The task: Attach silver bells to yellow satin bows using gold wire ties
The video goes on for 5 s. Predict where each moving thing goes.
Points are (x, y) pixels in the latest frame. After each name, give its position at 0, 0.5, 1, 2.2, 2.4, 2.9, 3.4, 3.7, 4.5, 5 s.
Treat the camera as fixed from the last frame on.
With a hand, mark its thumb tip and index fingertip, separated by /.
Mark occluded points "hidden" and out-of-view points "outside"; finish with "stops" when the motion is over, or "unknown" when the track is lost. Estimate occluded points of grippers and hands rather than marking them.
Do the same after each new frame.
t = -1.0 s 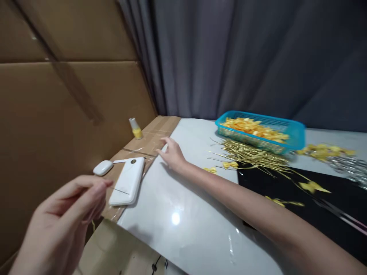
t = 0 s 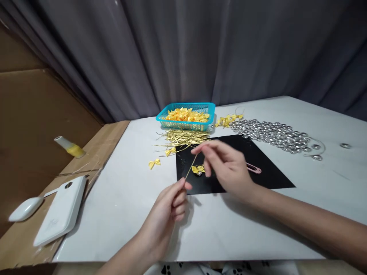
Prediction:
yellow satin bow with silver bell and gold loop: (198, 170) (198, 170) (201, 170) (211, 172) (210, 173) (209, 171) stops
sewing needle with yellow thread: (198, 153) (315, 103) hidden hidden hidden hidden hidden hidden hidden hidden
left hand: (186, 178)/(187, 191) (187, 175)/(185, 172) (201, 164)/(201, 169) (211, 167)/(207, 171) (209, 169)/(208, 172) (210, 165)/(205, 164) (211, 164)/(205, 162) (210, 163)/(204, 162) (211, 165)/(202, 164) (210, 164)/(200, 164)
right hand: (206, 146)/(199, 152) (322, 91)/(311, 95) (226, 151)/(219, 148) (220, 162)/(218, 168) (220, 163)/(219, 169) (218, 166)/(214, 170) (220, 168)/(217, 172) (220, 167)/(217, 171) stops

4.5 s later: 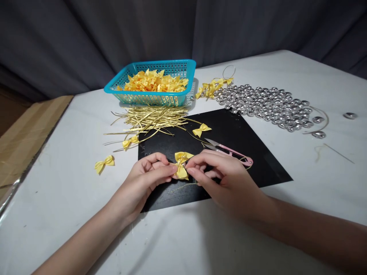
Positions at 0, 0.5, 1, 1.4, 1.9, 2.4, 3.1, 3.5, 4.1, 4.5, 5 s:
yellow satin bow with silver bell and gold loop: (182, 166) (182, 166) (183, 167) (184, 169) (184, 170) (182, 169) (180, 171) (183, 172) (184, 174) stops
left hand: (179, 166)/(166, 167) (179, 165)/(162, 168) (179, 167)/(159, 172) (180, 170)/(155, 174) (182, 172)/(156, 174) (182, 171)/(158, 173) (180, 171)/(159, 172) (182, 171)/(163, 171) (183, 174)/(164, 174) (183, 177)/(159, 174) (183, 178)/(161, 175)
right hand: (191, 168)/(186, 175) (192, 169)/(186, 174) (191, 169)/(186, 175) (192, 172)/(187, 178) (191, 171)/(186, 177) (191, 172)/(185, 179) (191, 174)/(186, 183) (194, 174)/(189, 183) (193, 176)/(189, 188) (194, 177)/(186, 187) (189, 179)/(184, 186)

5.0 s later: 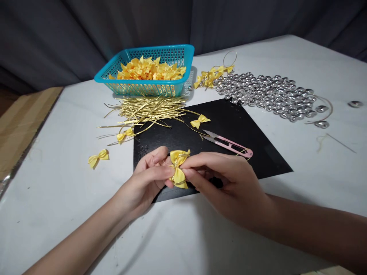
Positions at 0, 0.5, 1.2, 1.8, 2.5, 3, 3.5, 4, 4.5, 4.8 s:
yellow satin bow with silver bell and gold loop: (178, 168) (175, 170) (177, 173) (178, 173) (184, 178) (183, 173) (183, 174) (185, 175) stops
left hand: (179, 170)/(156, 168) (178, 173)/(163, 168) (177, 173)/(164, 170) (179, 173)/(163, 170) (186, 177)/(162, 173) (182, 171)/(161, 169) (184, 175)/(162, 171) (187, 177)/(166, 169) (187, 176)/(162, 171) (187, 174)/(162, 170)
right hand: (186, 171)/(180, 178) (202, 171)/(193, 177) (203, 174)/(203, 189) (202, 180)/(194, 188) (195, 184)/(190, 190) (194, 181)/(189, 187) (195, 183)/(188, 190) (193, 184)/(189, 191) (192, 184)/(183, 166) (192, 179)/(182, 174)

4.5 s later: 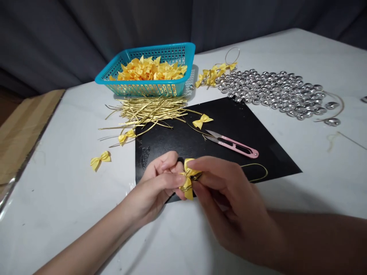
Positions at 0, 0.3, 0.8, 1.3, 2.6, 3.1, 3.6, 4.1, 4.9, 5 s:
yellow satin bow with silver bell and gold loop: (188, 179) (187, 181) (187, 182) (186, 184) (175, 161) (166, 157) (123, 144) (103, 138) (160, 155) (162, 156)
left hand: (190, 179)/(164, 174) (190, 177)/(164, 173) (189, 178)/(163, 173) (188, 177)/(164, 175) (172, 162)/(155, 164) (166, 158)/(170, 151) (127, 133)/(116, 140) (118, 147)/(118, 133) (163, 161)/(157, 125) (164, 164)/(159, 128)
right hand: (195, 188)/(186, 169) (195, 182)/(186, 178) (192, 181)/(188, 175) (196, 182)/(193, 192) (199, 159)/(190, 162) outside unknown

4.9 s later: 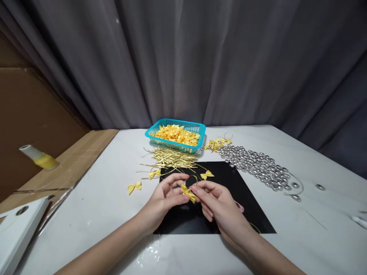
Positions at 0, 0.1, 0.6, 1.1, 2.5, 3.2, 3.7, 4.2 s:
yellow satin bow with silver bell and gold loop: (189, 193) (190, 194) (190, 202) (186, 210) (181, 203) (183, 199) (176, 187) (124, 160)
left hand: (191, 197)/(188, 178) (192, 198)/(189, 180) (193, 205)/(192, 190) (189, 214)/(187, 203) (181, 187)/(179, 197) (182, 192)/(182, 189) (175, 186)/(174, 175) (126, 155)/(126, 152)
right hand: (191, 184)/(191, 191) (191, 184)/(193, 192) (192, 186)/(196, 196) (194, 192)/(196, 200) (189, 201)/(186, 207) (184, 198)/(187, 202) (194, 194)/(187, 193) (198, 188)/(192, 187)

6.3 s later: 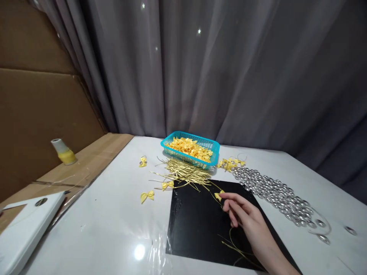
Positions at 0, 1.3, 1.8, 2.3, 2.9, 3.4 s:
yellow satin bow: (147, 196) (147, 196) (143, 189) (195, 209) (202, 212) (203, 210)
right hand: (223, 195)/(217, 195) (232, 200)/(230, 196) (257, 185)/(254, 188) (302, 179)/(295, 178) (205, 206)/(206, 211) (211, 211)/(211, 214)

